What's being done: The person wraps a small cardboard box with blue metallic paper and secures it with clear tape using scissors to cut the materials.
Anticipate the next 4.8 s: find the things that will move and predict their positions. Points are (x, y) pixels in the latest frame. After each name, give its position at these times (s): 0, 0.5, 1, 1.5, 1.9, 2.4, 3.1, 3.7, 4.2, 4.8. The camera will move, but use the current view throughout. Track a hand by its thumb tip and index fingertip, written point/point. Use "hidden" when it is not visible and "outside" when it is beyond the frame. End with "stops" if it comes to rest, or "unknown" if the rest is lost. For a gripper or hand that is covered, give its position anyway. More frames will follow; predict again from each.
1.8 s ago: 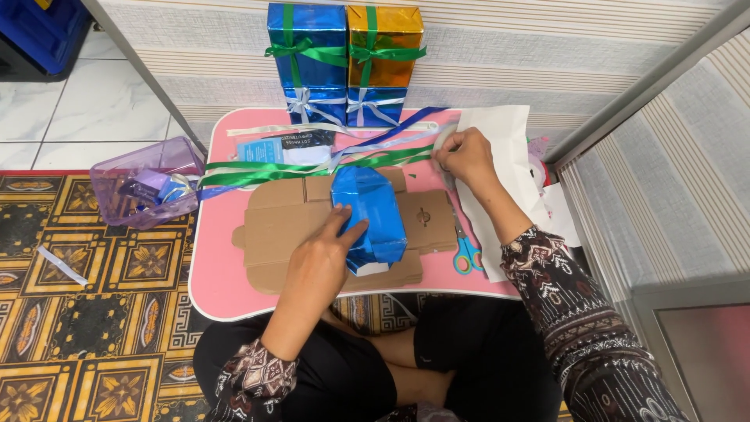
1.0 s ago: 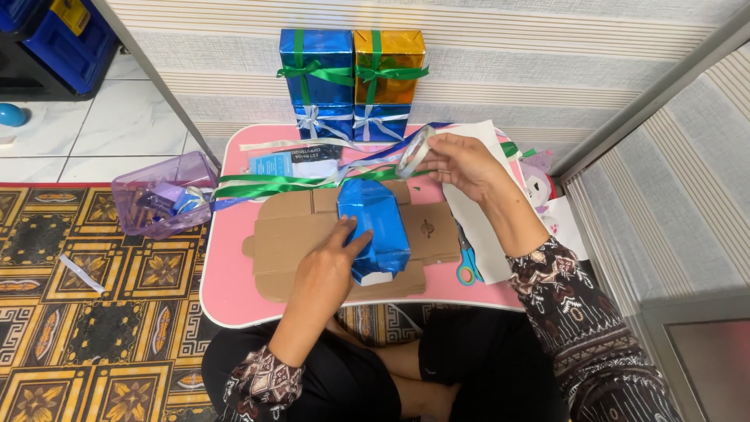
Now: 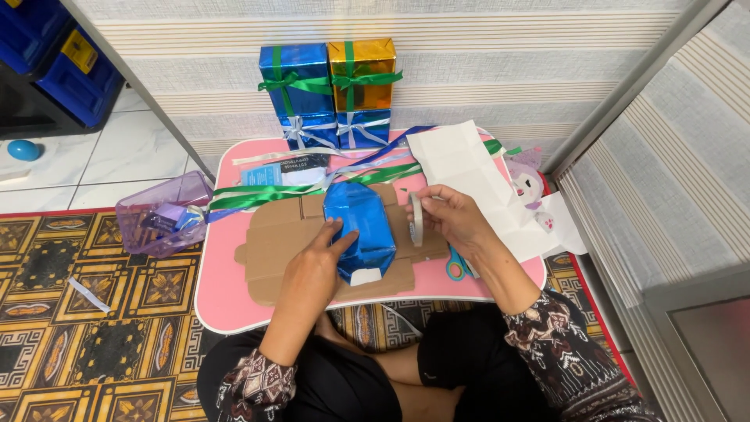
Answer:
clear tape roll: (415, 219) (413, 220) (417, 218) (414, 193) (415, 214) (395, 247) (390, 243) (387, 249) (398, 251) (441, 237)
left hand: (326, 260)/(355, 238) (325, 257)/(355, 237) (325, 255)/(355, 235) (327, 252)/(355, 233) (338, 247)/(354, 234) (384, 257)/(351, 234) (385, 263)/(353, 235) stops
right hand: (419, 203)/(415, 193) (419, 223)/(412, 198) (422, 216)/(419, 208) (411, 180)/(413, 181) (415, 180)/(415, 172) (402, 215)/(384, 213) (401, 215)/(385, 223) (376, 229)/(359, 227) (381, 254)/(366, 249) (425, 223)/(422, 221)

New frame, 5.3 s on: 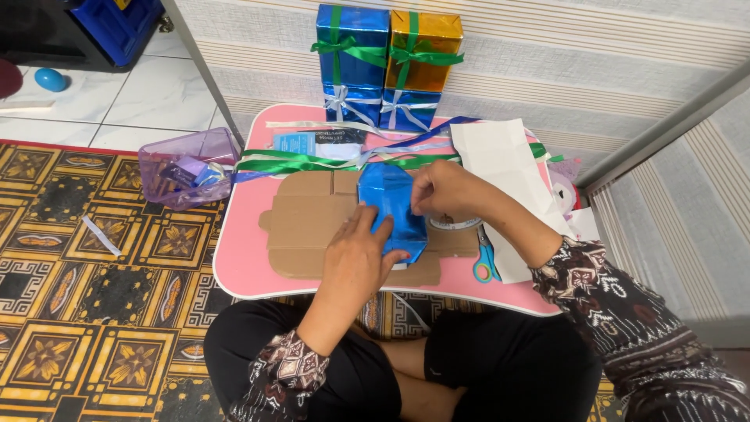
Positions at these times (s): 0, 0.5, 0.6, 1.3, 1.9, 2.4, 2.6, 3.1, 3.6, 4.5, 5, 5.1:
clear tape roll: (454, 218) (456, 218) (456, 219) (457, 261) (451, 218) (442, 209) (430, 222) (434, 222) (432, 219) (427, 216) (427, 192) (428, 188)
right hand: (415, 211)/(409, 209) (418, 213)/(410, 215) (423, 219)/(413, 217) (447, 228)/(444, 224) (408, 204)/(404, 199) (389, 215)/(382, 212) (384, 213)/(374, 206) (379, 208)/(375, 202) (378, 215)/(370, 193) (436, 250)/(442, 238) (424, 193)/(416, 185) (425, 185)/(412, 177)

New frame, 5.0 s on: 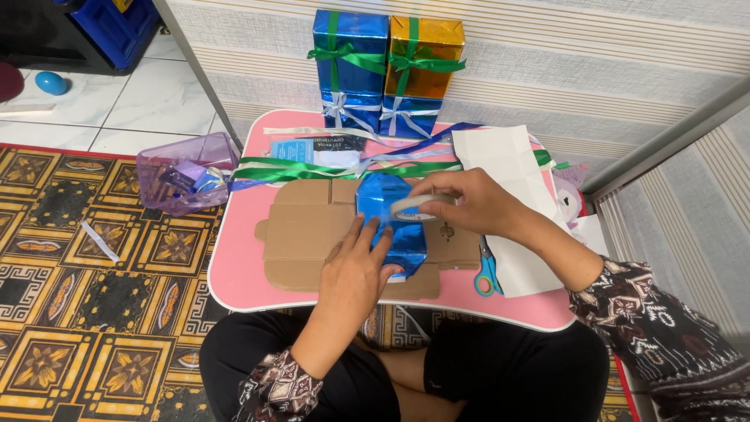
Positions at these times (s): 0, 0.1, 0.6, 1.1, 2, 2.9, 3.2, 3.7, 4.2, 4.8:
clear tape roll: (421, 207) (422, 204) (414, 205) (414, 205) (416, 201) (420, 201) (420, 201) (421, 197) (418, 196) (417, 186)
left hand: (399, 267)/(389, 232) (399, 266)/(389, 232) (398, 267)/(389, 232) (399, 267)/(391, 233) (411, 259)/(391, 222) (414, 261)/(390, 222) (414, 262)/(391, 221) (389, 235)/(387, 216) (406, 204)/(406, 186) (386, 198)/(392, 177)
right hand: (418, 209)/(409, 200) (418, 201)/(406, 192) (406, 199)/(389, 192) (405, 199)/(388, 191) (403, 190)/(387, 186) (410, 184)/(395, 180) (407, 187)/(393, 184) (410, 182)/(399, 177) (411, 186)/(406, 175) (432, 184)/(424, 184)

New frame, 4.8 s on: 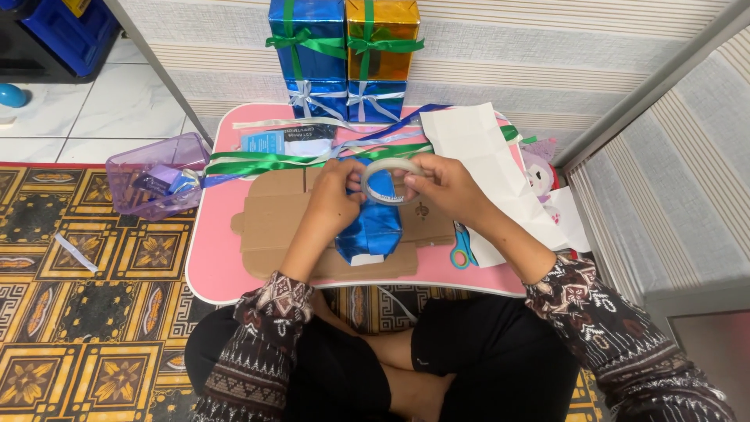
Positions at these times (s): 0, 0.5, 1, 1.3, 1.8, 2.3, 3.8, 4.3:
blue-handled scissors: (462, 246) (462, 246) (462, 246) (462, 246) (462, 246) (462, 246) (457, 263) (455, 273)
white paper sheet: (485, 179) (485, 179) (485, 179) (485, 179) (485, 179) (498, 195) (483, 196) (483, 196)
left hand: (362, 196)/(365, 174) (362, 202)/(362, 184) (378, 202)/(379, 160) (381, 189)/(382, 185) (378, 187)/(380, 182) (382, 179)/(384, 177) (373, 187)/(372, 190) (370, 183)/(378, 192)
right hand: (404, 178)/(396, 179) (411, 171)/(402, 174) (406, 170)/(395, 164) (411, 172)/(403, 149) (464, 258)/(472, 256) (464, 271)/(475, 265) (456, 290)/(467, 284) (468, 303)/(473, 285)

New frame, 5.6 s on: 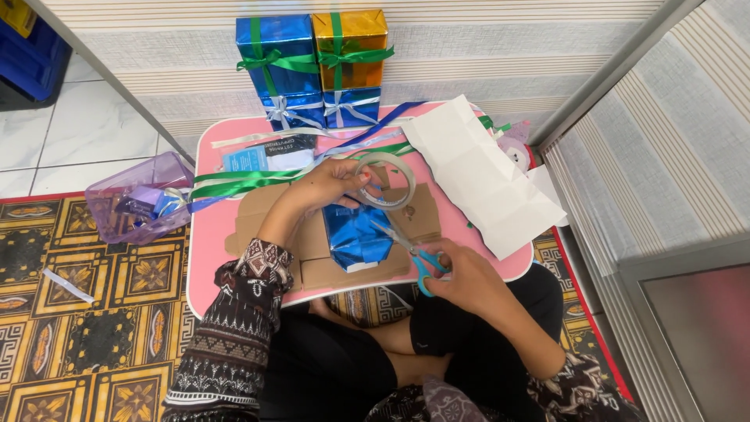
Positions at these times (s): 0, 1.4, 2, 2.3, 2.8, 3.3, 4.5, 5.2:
clear tape roll: (383, 181) (391, 180) (338, 151) (331, 157) (329, 156) (329, 160) (371, 170) (386, 187)
blue-handled scissors: (417, 254) (398, 248) (417, 238) (442, 223) (451, 248) stops
box in blue metallic paper: (357, 226) (357, 226) (357, 226) (357, 226) (357, 226) (361, 220) (373, 238) (373, 238)
left hand: (372, 175)/(380, 181) (381, 176)/(386, 177) (332, 165)/(345, 156) (325, 169)/(336, 163) (324, 170)/(334, 163) (324, 173)/(336, 164) (367, 188)/(381, 182) (388, 201)/(393, 190)
right hand: (426, 285)/(428, 257) (411, 270)/(412, 249) (423, 266)/(428, 240) (449, 246)/(460, 231) (432, 222)/(415, 208) (409, 233)/(365, 210) (408, 197)/(409, 194) (418, 206)/(421, 203)

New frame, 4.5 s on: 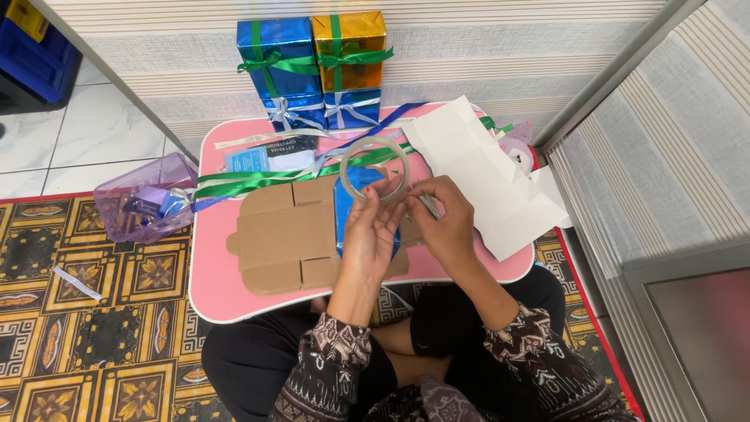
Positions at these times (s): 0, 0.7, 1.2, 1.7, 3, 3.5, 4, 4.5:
clear tape roll: (374, 170) (387, 187) (389, 190) (397, 162) (416, 142) (415, 146) (411, 151) (418, 167)
left hand: (370, 188)/(384, 183) (390, 201)/(396, 190) (404, 206)/(406, 189) (419, 187)/(427, 172) (431, 168)/(431, 156) (427, 169)/(425, 159) (416, 174)/(412, 162) (341, 180)/(339, 165)
right hand: (410, 197)/(411, 194) (420, 206)/(423, 203) (423, 214)/(425, 210) (438, 212)/(436, 211) (434, 194)/(431, 194) (429, 195)/(431, 198) (433, 199)/(433, 202) (439, 220)/(430, 208)

